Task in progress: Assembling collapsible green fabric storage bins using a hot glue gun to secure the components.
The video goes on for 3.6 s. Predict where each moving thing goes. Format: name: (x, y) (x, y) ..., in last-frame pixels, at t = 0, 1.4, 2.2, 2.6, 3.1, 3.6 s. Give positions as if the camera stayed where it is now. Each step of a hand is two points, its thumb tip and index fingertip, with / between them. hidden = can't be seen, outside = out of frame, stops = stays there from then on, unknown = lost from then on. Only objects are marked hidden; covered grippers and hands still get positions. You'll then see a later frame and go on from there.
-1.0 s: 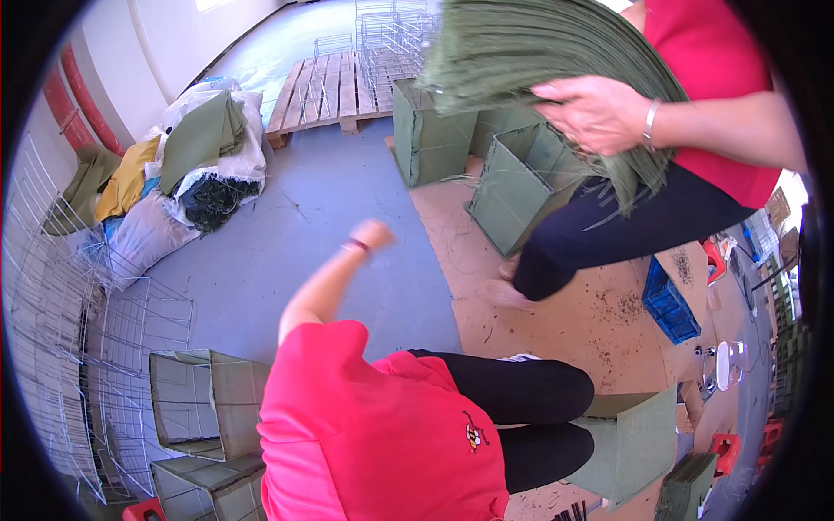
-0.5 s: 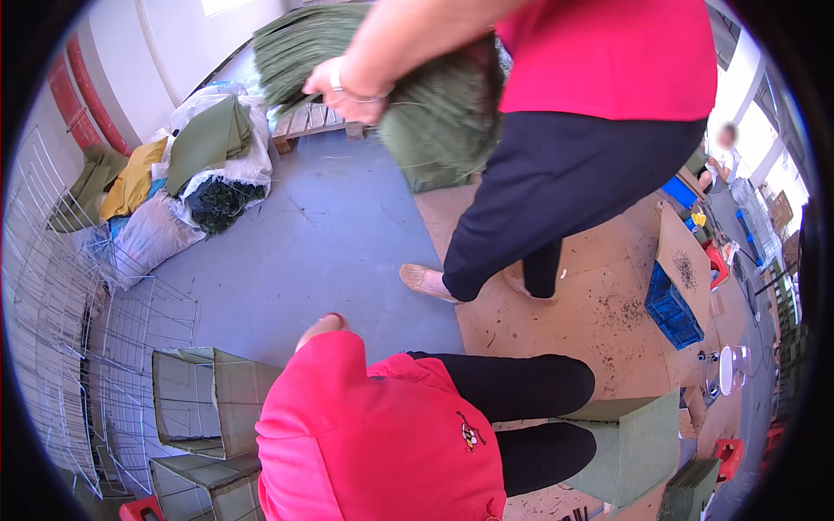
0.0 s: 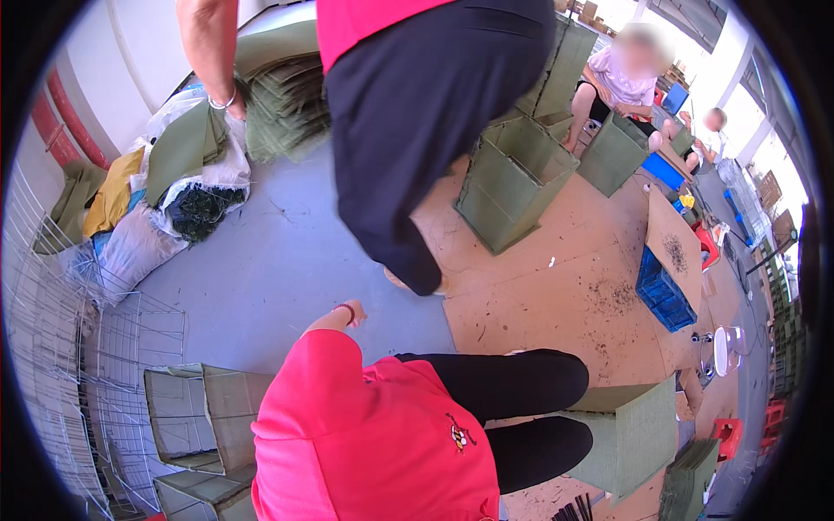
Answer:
orange hot glue gun: hidden outside (582, 502) outside (570, 505) (575, 477)
green fabric bin with loose square panel: (628, 435) (628, 435) (633, 439) (650, 440) (641, 441) (640, 441)
left hand: (365, 318)/(358, 324) (612, 355)/(610, 353) (613, 417)/(608, 416) (608, 430)/(623, 427) (621, 425)/(622, 424) (626, 424)/(627, 425)
right hand: (506, 240)/(488, 223) outside (589, 502)/(594, 499) (567, 517)/(569, 517) (563, 498)/(567, 494) (569, 470)/(570, 465)

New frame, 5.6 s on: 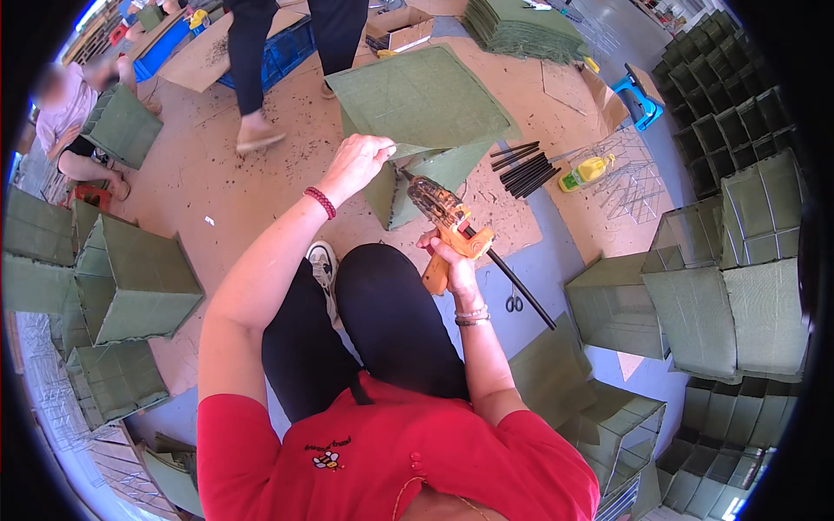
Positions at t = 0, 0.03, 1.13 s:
right hand: (433, 243)/(430, 239) (434, 243)/(430, 239) (447, 235)/(444, 226)

